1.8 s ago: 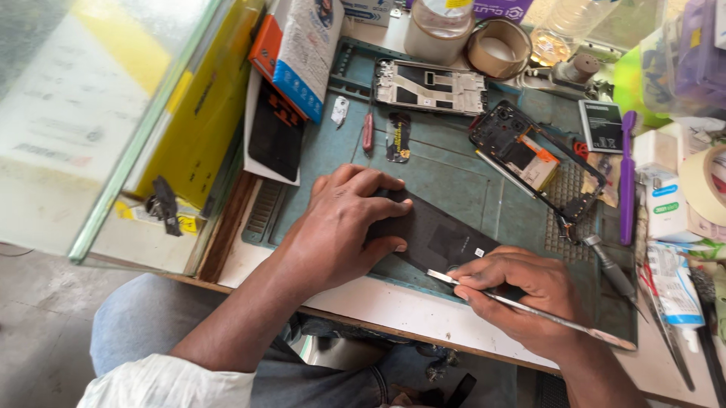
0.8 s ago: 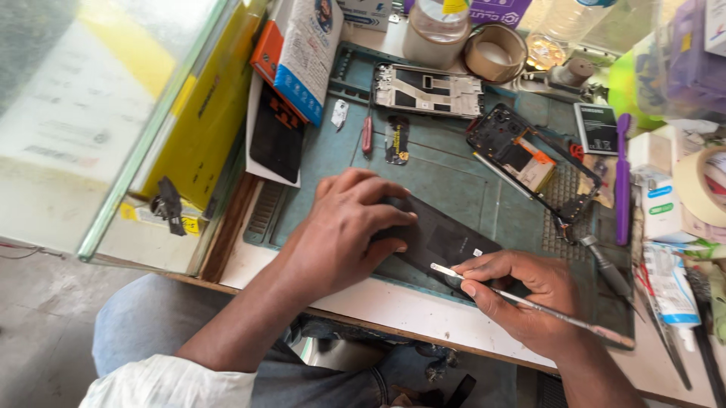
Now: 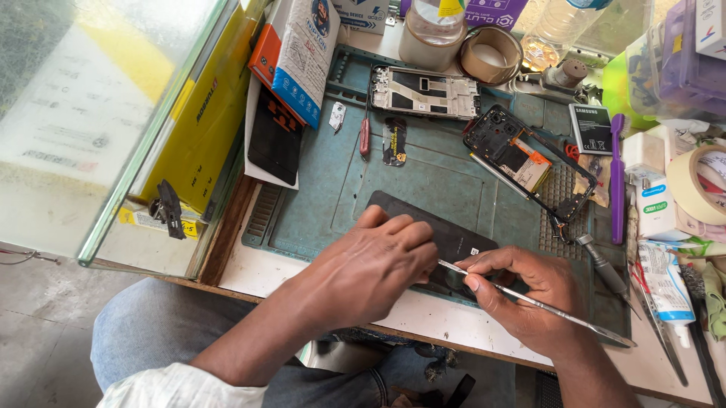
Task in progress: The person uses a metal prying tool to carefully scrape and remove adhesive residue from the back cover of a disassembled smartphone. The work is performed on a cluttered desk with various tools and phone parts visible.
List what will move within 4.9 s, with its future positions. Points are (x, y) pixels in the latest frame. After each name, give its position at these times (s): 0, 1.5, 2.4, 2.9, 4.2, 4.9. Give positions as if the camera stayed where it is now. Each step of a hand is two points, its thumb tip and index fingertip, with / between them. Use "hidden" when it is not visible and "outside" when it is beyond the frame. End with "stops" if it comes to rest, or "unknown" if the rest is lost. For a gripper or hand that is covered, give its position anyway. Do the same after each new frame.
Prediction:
metal prying tool: (533, 301) (527, 313) (526, 307) (528, 305) (524, 295) (518, 300)
left hand: (414, 271)/(415, 273) (367, 242)/(371, 215) (370, 244)/(375, 215) (373, 243)/(377, 214) (368, 243)/(373, 213) (367, 246)/(372, 215)
right hand: (471, 282)/(477, 274) (460, 297)/(462, 289) (467, 297)/(465, 285) (462, 295)/(462, 287) stops

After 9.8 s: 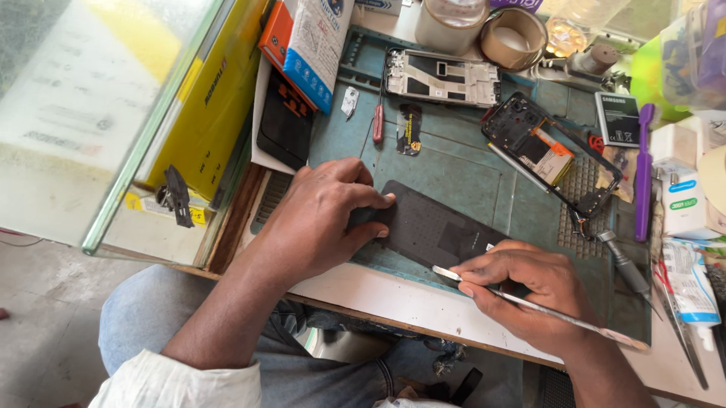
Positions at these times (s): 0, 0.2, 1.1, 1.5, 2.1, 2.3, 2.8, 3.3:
metal prying tool: (541, 308) (539, 306) (533, 303) (531, 302) (536, 294) stops

